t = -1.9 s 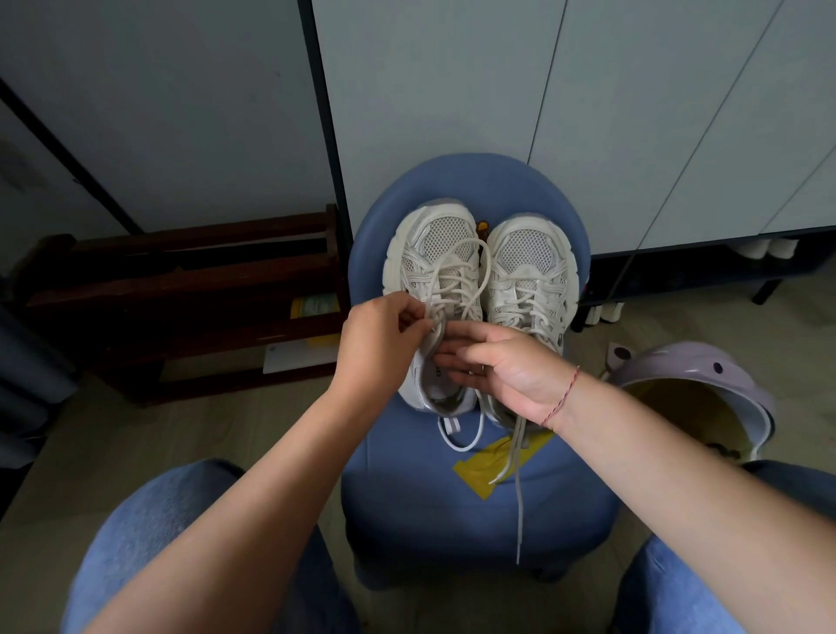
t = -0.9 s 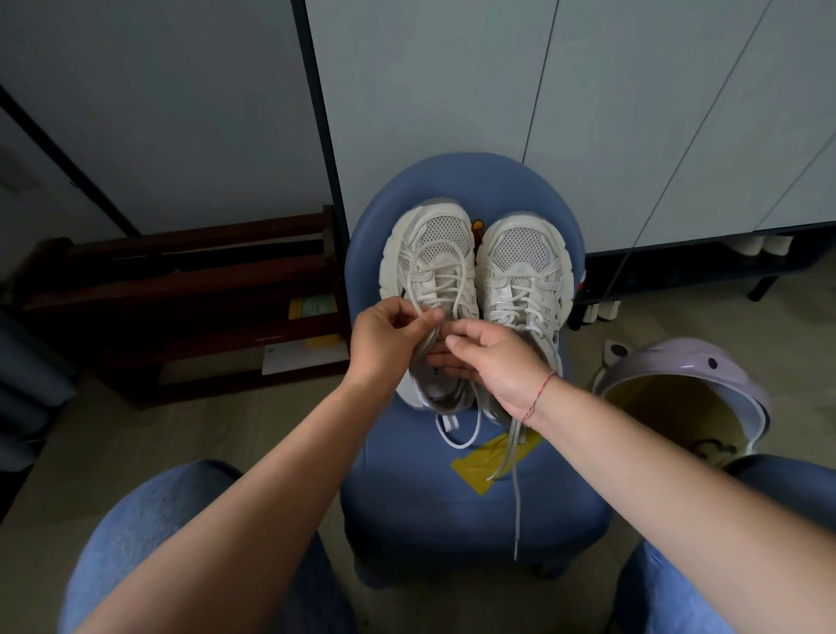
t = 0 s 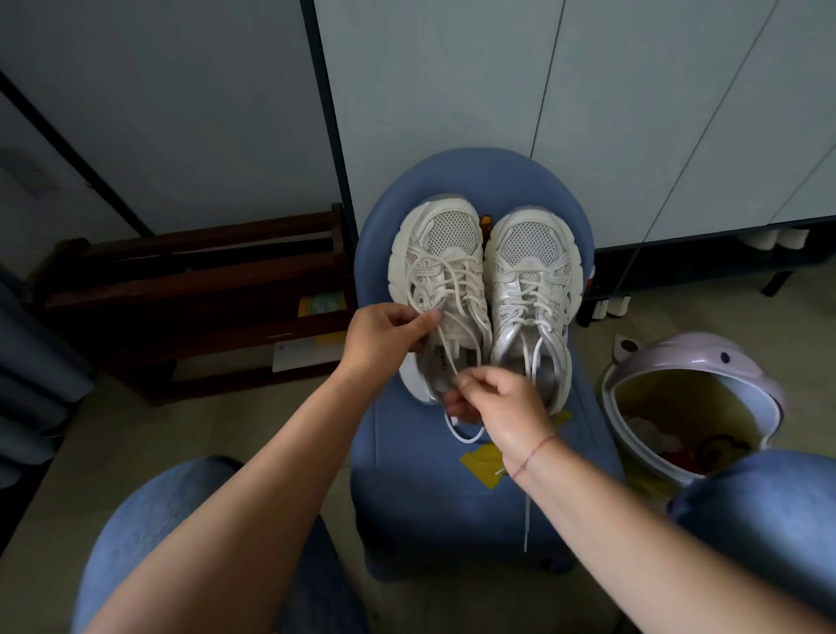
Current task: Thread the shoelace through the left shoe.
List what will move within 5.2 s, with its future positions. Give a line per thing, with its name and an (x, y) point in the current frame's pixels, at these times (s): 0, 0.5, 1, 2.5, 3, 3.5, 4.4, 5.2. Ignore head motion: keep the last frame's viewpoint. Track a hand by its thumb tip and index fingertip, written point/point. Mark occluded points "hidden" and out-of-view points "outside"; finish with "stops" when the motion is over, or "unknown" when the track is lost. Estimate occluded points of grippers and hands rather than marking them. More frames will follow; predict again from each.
white shoelace: (449, 311) (449, 301) (454, 319) (457, 320) (477, 303) (472, 305) (469, 302) (467, 317)
left hand: (437, 312)/(429, 332) (438, 311)/(431, 327) (439, 312)/(435, 322) (444, 304)/(433, 326) (476, 317)/(494, 335) (479, 320)/(490, 331) (475, 332)/(500, 319) (468, 374)/(472, 385)
right hand: (460, 377)/(453, 380) (436, 327)/(442, 357) (445, 456)/(453, 467) (479, 407)/(471, 414) (545, 262)/(530, 265) (506, 303)/(502, 306) (499, 315)/(501, 318) (484, 330)/(504, 301)

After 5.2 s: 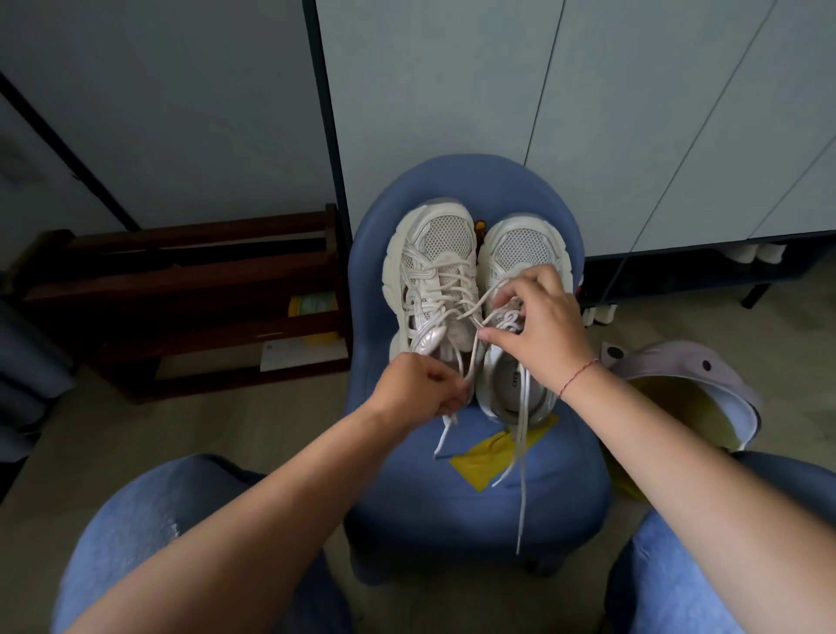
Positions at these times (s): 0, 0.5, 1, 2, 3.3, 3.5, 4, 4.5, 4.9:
left hand: (460, 377)/(464, 388) (478, 345)/(486, 352) (488, 358)/(497, 370) (435, 294)/(429, 325) (416, 272)/(418, 276) (438, 288)/(433, 287) (433, 288)/(434, 292) (412, 293)/(420, 304) (448, 299)/(443, 295)
right hand: (476, 333)/(497, 305) (475, 333)/(500, 304) (474, 331)/(500, 305) (483, 299)/(490, 298) (467, 267)/(463, 272) (457, 287)/(463, 284) (459, 279)/(453, 281) (483, 279)/(477, 280) (453, 304)/(464, 302)

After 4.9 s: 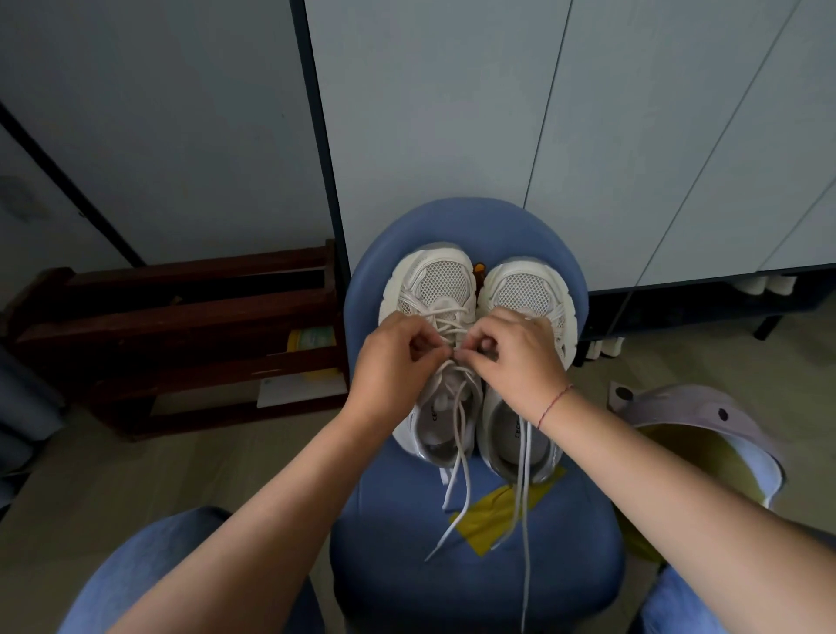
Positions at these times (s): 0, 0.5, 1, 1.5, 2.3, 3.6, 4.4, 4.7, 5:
left hand: (445, 347)/(439, 343) (434, 343)/(442, 346) (416, 340)/(423, 346) (409, 343)/(416, 351) (400, 341)/(405, 360) (430, 361)/(427, 366) (386, 347)/(395, 357) (408, 343)/(414, 350) (432, 352)/(422, 364)
right hand: (451, 352)/(462, 351) (444, 349)/(450, 346) (467, 342)/(465, 344) (476, 348)/(476, 347) (478, 341)/(483, 348) (446, 364)/(457, 365) (489, 341)/(494, 346) (477, 349)/(468, 342) (461, 354)/(470, 357)

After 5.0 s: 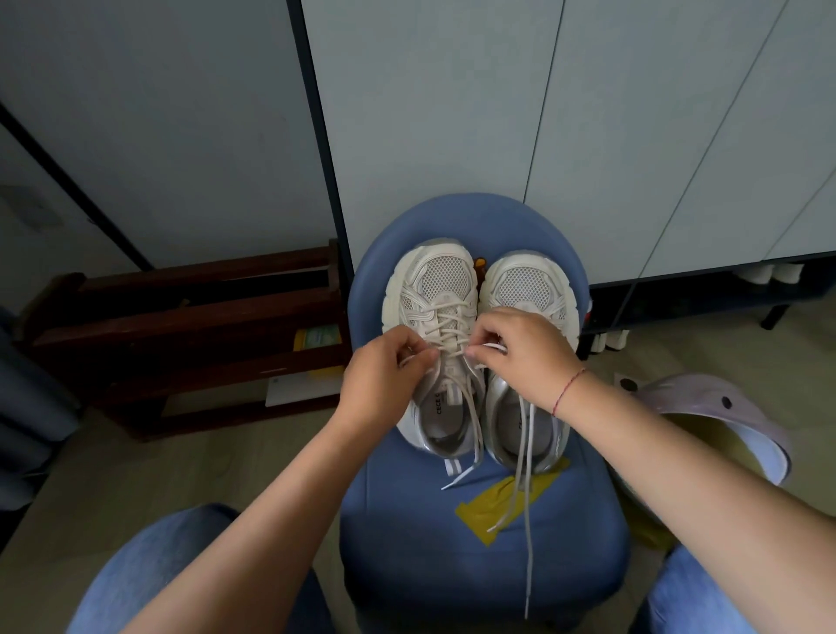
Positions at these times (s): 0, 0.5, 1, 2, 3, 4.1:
white shoelace: (452, 353) (451, 353) (451, 363) (455, 381) stops
left hand: (435, 346)/(426, 359) (393, 339)/(403, 352) (406, 322)/(408, 321) (426, 307)/(399, 314) stops
right hand: (463, 347)/(472, 350) (493, 338)/(500, 344) (477, 395)/(479, 399) (445, 491)/(450, 484) (455, 420)/(450, 431) (439, 482)/(452, 470)

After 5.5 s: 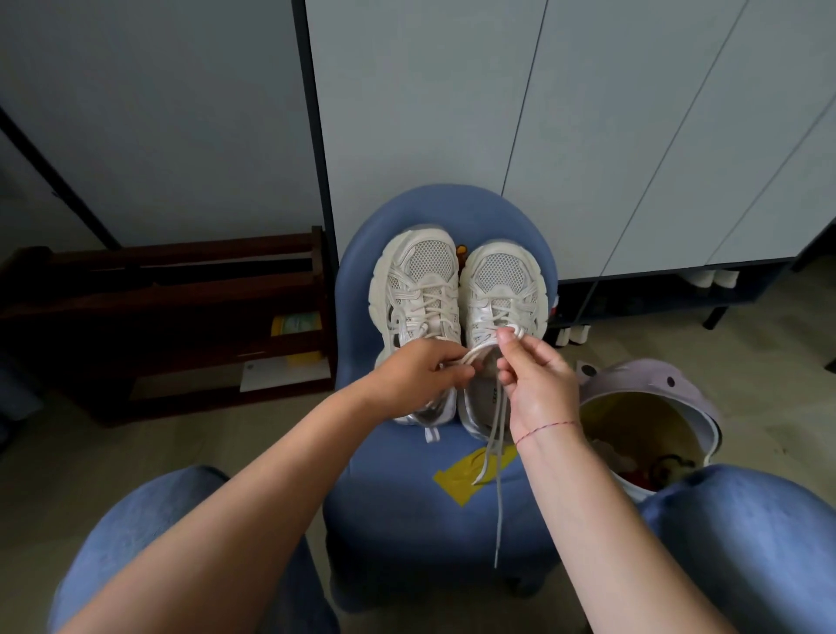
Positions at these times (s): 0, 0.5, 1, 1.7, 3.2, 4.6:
white shoelace: (460, 345) (449, 353) (430, 340) (431, 330) (428, 329) (424, 341)
left hand: (468, 369)/(460, 382) (439, 359)/(451, 339) (405, 272)/(424, 287) (411, 276)/(431, 287) (421, 293)/(395, 262) (420, 293)/(395, 264)
right hand: (498, 330)/(501, 330) (492, 362)/(469, 368) (455, 363)/(431, 367) (441, 367)/(422, 390) (474, 340)/(419, 361) (474, 385)/(455, 388)

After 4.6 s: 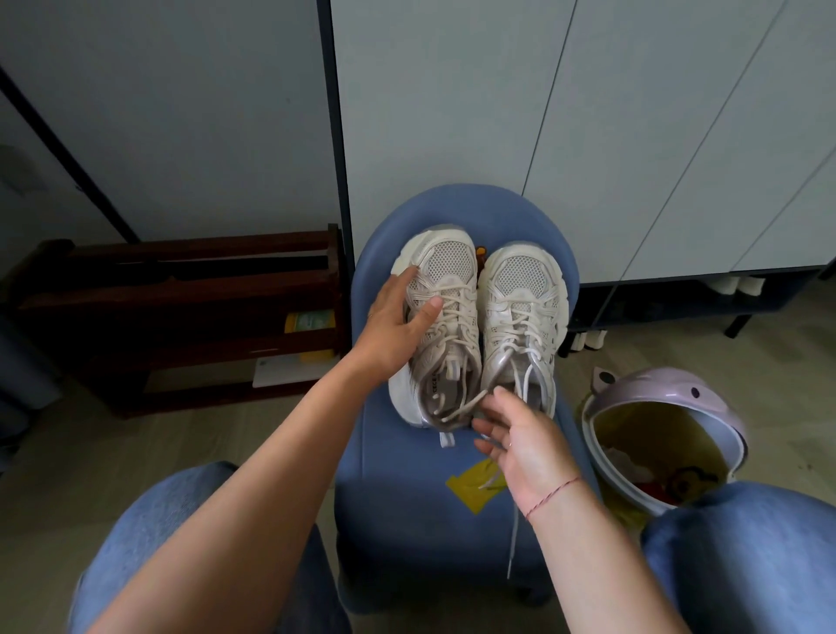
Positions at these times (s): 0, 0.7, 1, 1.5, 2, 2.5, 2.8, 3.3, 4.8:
white shoelace: (452, 348) (452, 336) (467, 330) stops
left hand: (438, 295)/(412, 264) (436, 294)/(412, 262) (436, 293)/(412, 262) (434, 291)/(415, 266) (506, 310)/(500, 307) (512, 314)/(504, 314) (513, 319)/(510, 311) (515, 321)/(508, 318) (495, 310)/(494, 314)
right hand: (492, 390)/(472, 392) (487, 339)/(433, 351) (488, 364)/(451, 376) (457, 368)/(439, 387) (540, 311)/(541, 308) (519, 319)/(529, 317) (520, 316)/(517, 301) (525, 308)/(522, 317) (535, 317)/(530, 319)

